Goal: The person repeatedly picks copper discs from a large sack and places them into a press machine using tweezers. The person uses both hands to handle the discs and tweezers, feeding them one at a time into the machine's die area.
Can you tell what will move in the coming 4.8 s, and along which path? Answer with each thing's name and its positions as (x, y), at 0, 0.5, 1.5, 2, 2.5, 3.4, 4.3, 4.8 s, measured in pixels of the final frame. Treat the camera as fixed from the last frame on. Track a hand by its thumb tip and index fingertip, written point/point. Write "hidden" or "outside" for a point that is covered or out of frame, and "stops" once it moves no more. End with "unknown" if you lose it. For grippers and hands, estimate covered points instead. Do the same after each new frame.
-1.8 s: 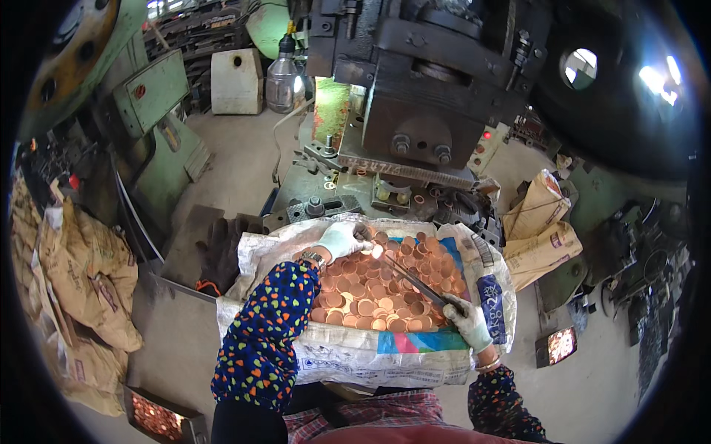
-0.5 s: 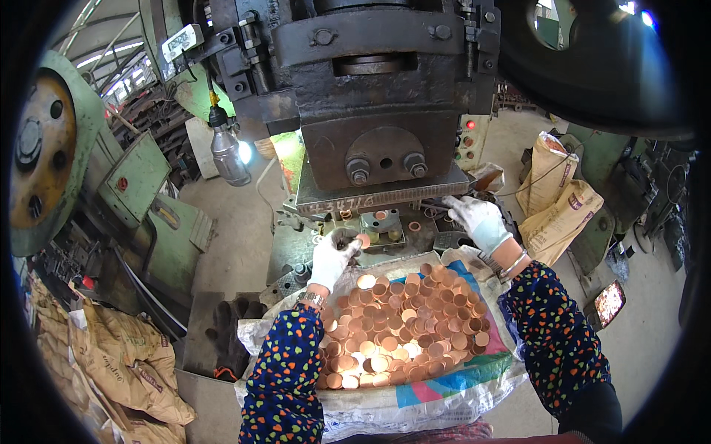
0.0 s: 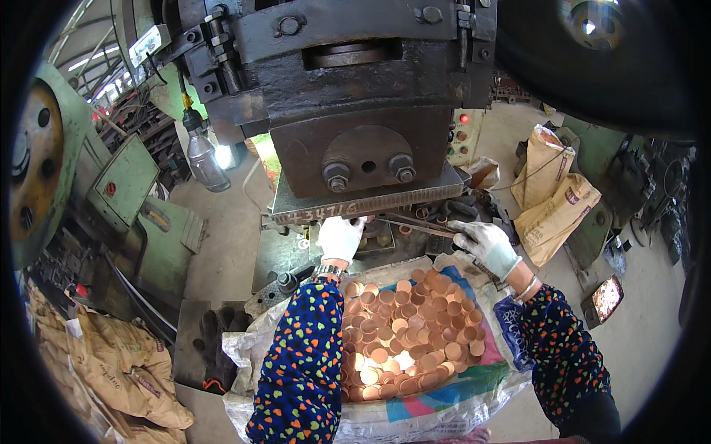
long metal tweezers: (420, 225) (410, 226) (421, 327) (446, 313) (454, 286) (421, 221) (447, 288) (422, 334)
copper disc: hidden hidden hidden (357, 290) (354, 291) (366, 219) stops
left hand: (365, 219)/(351, 216) (364, 224)/(361, 218) (362, 310)/(359, 299) (357, 296)/(353, 284) (348, 295)/(345, 283) (359, 216)/(343, 218) (365, 303)/(359, 286) (359, 306)/(351, 297)
right hand: (457, 240)/(452, 226) (445, 237)/(442, 226) (460, 348)/(456, 335) (473, 343)/(466, 326) (480, 301)/(473, 284) (456, 234)/(451, 221) (461, 301)/(455, 283) (456, 353)/(450, 336)

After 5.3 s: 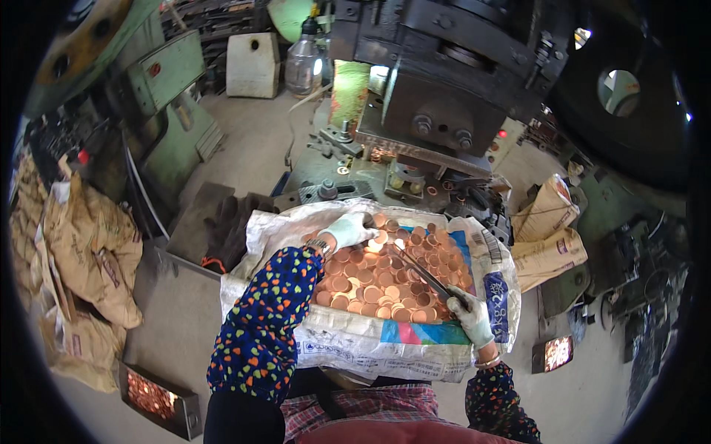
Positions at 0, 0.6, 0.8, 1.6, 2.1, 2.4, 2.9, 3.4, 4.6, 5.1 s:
long metal tweezers: (429, 279) (451, 251) (456, 212) (452, 190) (442, 188) (439, 191) (444, 194) (445, 226) (410, 272) (451, 189)
copper disc: hidden hidden (384, 238) (404, 169) (411, 170) (412, 168) (412, 168) (412, 168) hidden hidden
copper disc: hidden hidden hidden hidden hidden hidden hidden hidden (375, 246) (380, 208)
left hand: (377, 235)/(371, 232) (381, 244)/(381, 237) (377, 250)/(377, 238) (392, 165)/(381, 162) (403, 171)/(395, 167) (390, 199)/(391, 189) (375, 267)/(378, 251) (373, 255)/(372, 242) (378, 251)/(381, 246) (374, 204)/(374, 201)
right hand: (449, 302)/(449, 290) (477, 274)/(473, 263) (487, 236)/(487, 224) (477, 211)/(477, 199) (466, 208)/(465, 200) (462, 213)/(463, 204) (466, 214)/(465, 207) (454, 235)/(452, 222) (445, 306)/(438, 288) (474, 210)/(473, 199)

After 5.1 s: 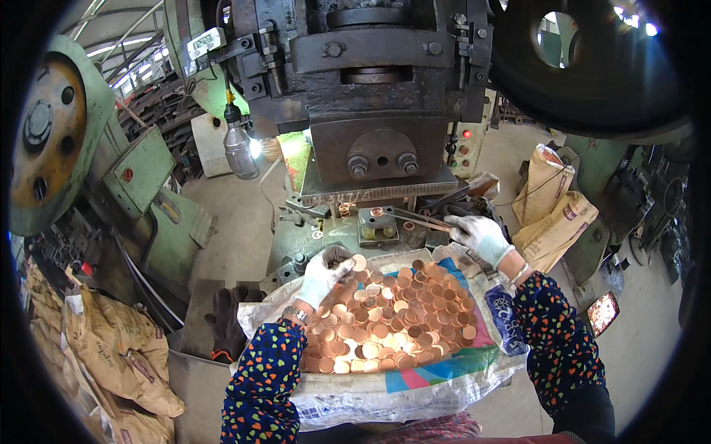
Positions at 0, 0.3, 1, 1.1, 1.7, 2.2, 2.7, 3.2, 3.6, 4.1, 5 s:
long metal tweezers: (422, 220) (425, 208) (414, 222) (414, 222) (424, 302) (426, 319) (423, 320) (453, 256) (416, 211) (424, 208) (409, 242)
copper disc: (358, 263) (355, 232) (375, 216) (377, 215) (378, 212) (378, 212) hidden hidden hidden hidden hidden
copper disc: hidden hidden hidden hidden hidden hidden hidden (363, 274) (362, 248) (367, 216) (377, 212)
left hand: (351, 261)/(350, 258) (351, 231)/(348, 230) (374, 215)/(364, 212) (374, 217)/(366, 214) (355, 276)/(349, 270) (352, 275)/(346, 270) (361, 285)/(352, 272) (361, 288)/(357, 277) (355, 246)/(354, 243) (359, 214)/(347, 216) (359, 243)/(360, 237)
right hand: (452, 232)/(448, 221) (441, 216)/(439, 205) (446, 233)/(443, 223) (445, 234)/(443, 225) (461, 322)/(456, 309) (456, 336)/(452, 323) (457, 338)/(452, 324) (471, 270)/(467, 257) (440, 218)/(437, 206) (443, 220)/(437, 206) (448, 256)/(443, 244)

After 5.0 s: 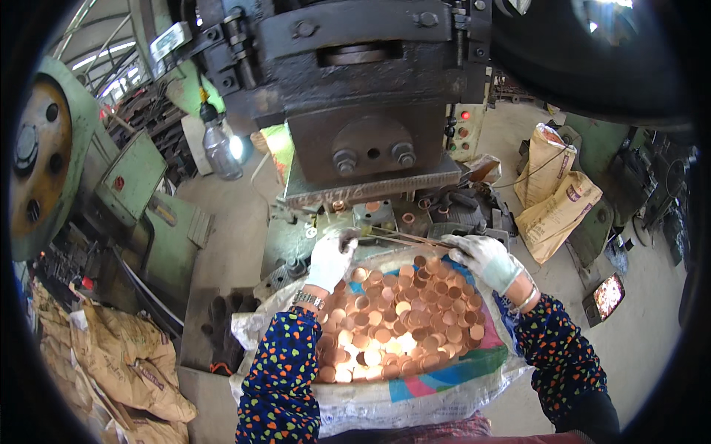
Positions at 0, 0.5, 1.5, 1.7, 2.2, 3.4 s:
long metal tweezers: (409, 239) (433, 308) (444, 246) (434, 220) (432, 199) (410, 212)
copper disc: hidden hidden (356, 273) (355, 262) (358, 222) (373, 206)
left hand: (355, 240)/(356, 233) (364, 283)/(356, 268) (351, 272)/(349, 268) (348, 261)/(346, 258) (353, 220)/(351, 219) (358, 263)/(356, 253)
right hand: (453, 253)/(446, 239) (471, 328)/(464, 313) (481, 274)/(476, 260) (473, 235)/(469, 222) (449, 206)/(444, 193) (440, 221)/(438, 214)

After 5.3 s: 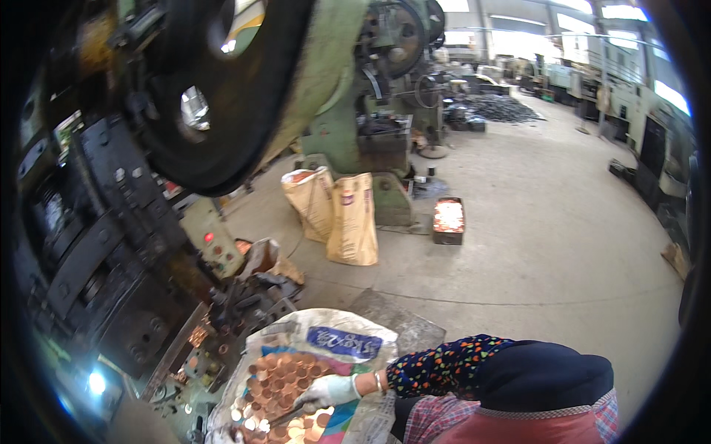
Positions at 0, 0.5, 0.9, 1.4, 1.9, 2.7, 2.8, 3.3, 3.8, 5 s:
long metal tweezers: (289, 416) (295, 407) (266, 399) (220, 348) (228, 346) (263, 396) (281, 403) (305, 412) (306, 403) (223, 330)
copper disc: hidden hidden hidden (215, 417) (198, 371) (198, 373) (198, 373) (198, 373) hidden hidden
copper disc: hidden hidden hidden hidden hidden hidden hidden hidden (248, 443) (204, 398)
left hand: (241, 433)/(224, 426) (232, 426)/(218, 420) (222, 425)/(213, 424) (212, 417)/(209, 413) (196, 369)/(190, 375) (232, 415)/(226, 410) (248, 421)/(240, 413) (264, 420)/(254, 417) (250, 437)/(244, 431) (203, 396)/(199, 393)
right hand: (308, 410)/(296, 406) (303, 407)/(291, 401) (294, 393)/(277, 385) (243, 336)/(233, 328) (256, 338)/(245, 327) (295, 382)/(281, 377) (316, 389)/(301, 385) (341, 401)/(330, 394) (340, 396)/(327, 387) (237, 327)/(229, 319)

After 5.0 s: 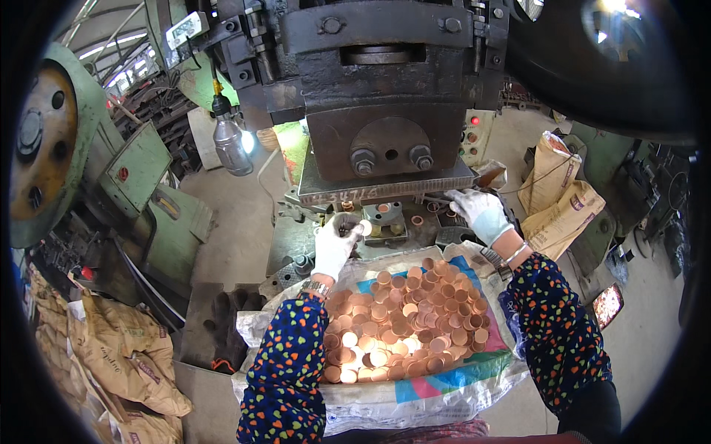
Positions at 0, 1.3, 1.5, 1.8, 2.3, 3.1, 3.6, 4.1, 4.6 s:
long metal tweezers: (438, 199) (420, 312) (424, 327) (424, 323) (423, 322) (427, 211) (428, 208) (429, 211) (413, 229)
copper disc: (364, 228) (383, 207) (383, 207) (383, 207) hidden hidden hidden hidden hidden
copper disc: hidden hidden hidden hidden (356, 310) (359, 247) (379, 210) stops
left hand: (360, 227)/(357, 222) (337, 312)/(340, 294) (335, 310)/(336, 293) (355, 316)/(354, 305) (354, 307)/(353, 300) (352, 246)/(352, 241) (367, 209)/(358, 206) (380, 208)/(364, 212) (369, 235)/(366, 230)
right hand: (453, 206)/(451, 195) (460, 325)/(454, 310) (461, 339)/(457, 325) (462, 339)/(458, 325) (462, 337)/(458, 322) (459, 223)/(456, 209) (458, 216)/(454, 203) (461, 222)/(457, 212) (450, 243)/(445, 230)

